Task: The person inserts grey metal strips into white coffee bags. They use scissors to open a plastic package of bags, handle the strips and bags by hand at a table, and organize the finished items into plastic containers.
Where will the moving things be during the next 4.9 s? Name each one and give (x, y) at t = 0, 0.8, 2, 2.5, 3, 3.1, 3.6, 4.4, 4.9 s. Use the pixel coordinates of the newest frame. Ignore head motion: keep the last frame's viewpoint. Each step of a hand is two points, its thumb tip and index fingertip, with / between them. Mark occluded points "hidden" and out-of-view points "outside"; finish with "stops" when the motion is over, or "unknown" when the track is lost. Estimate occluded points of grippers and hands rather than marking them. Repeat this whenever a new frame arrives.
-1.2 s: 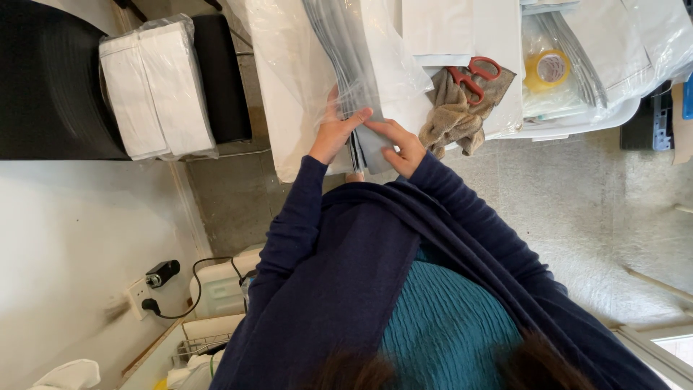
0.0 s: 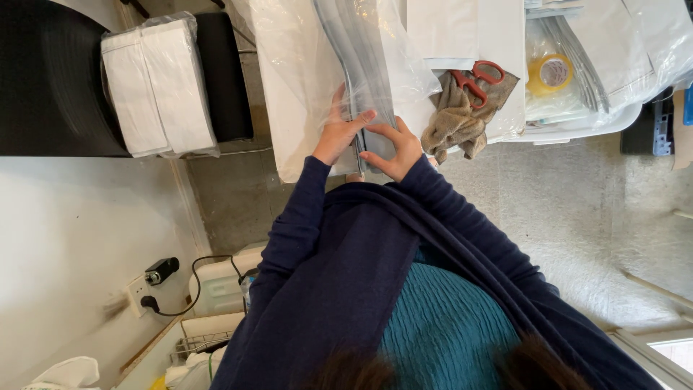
stack of narrow white coffee bags: (356, 67) (360, 69) (347, 16) outside (359, 8) (361, 8) (333, 36) outside outside
clear plastic bag: (357, 56) (360, 58) (332, 52) (334, 45) (331, 43) (333, 43) (300, 53) (311, 52) (314, 43)
stack of wide white coffee bags: (442, 28) (442, 28) (442, 28) (442, 28) (442, 28) (442, 28) (442, 28) (442, 28) outside
left hand: (384, 106)/(348, 79) (377, 107)/(349, 80) (319, 124)/(318, 113) (308, 146)/(313, 140) (322, 139)/(326, 133) (321, 138)/(325, 132) (285, 135)/(289, 129) (298, 144)/(293, 135) (368, 156)/(370, 108)
right hand: (361, 155)/(368, 130) (381, 145)/(376, 121) (361, 83)/(364, 78) (368, 66)/(385, 34) (370, 122)/(382, 87) (370, 119)/(384, 88) (371, 94)/(390, 85) (359, 131)/(361, 119) outside

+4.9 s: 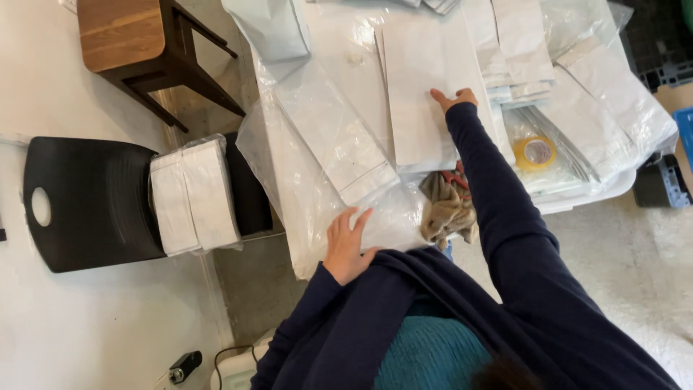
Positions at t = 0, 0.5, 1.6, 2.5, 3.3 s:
clear plastic bag: (323, 163) (323, 163) (323, 163) (298, 152) (296, 140)
stack of wide white coffee bags: (420, 92) (419, 92) (448, 196) (371, 198) (352, 162)
left hand: (372, 249)/(369, 209) (376, 164)/(371, 132) (405, 240)/(390, 195) (381, 200)/(386, 194) (341, 194)/(326, 168)
right hand: (432, 90)/(459, 94) (425, 96)/(432, 85) (469, 190)/(473, 176) (367, 172)/(373, 163) (389, 184)/(398, 170)

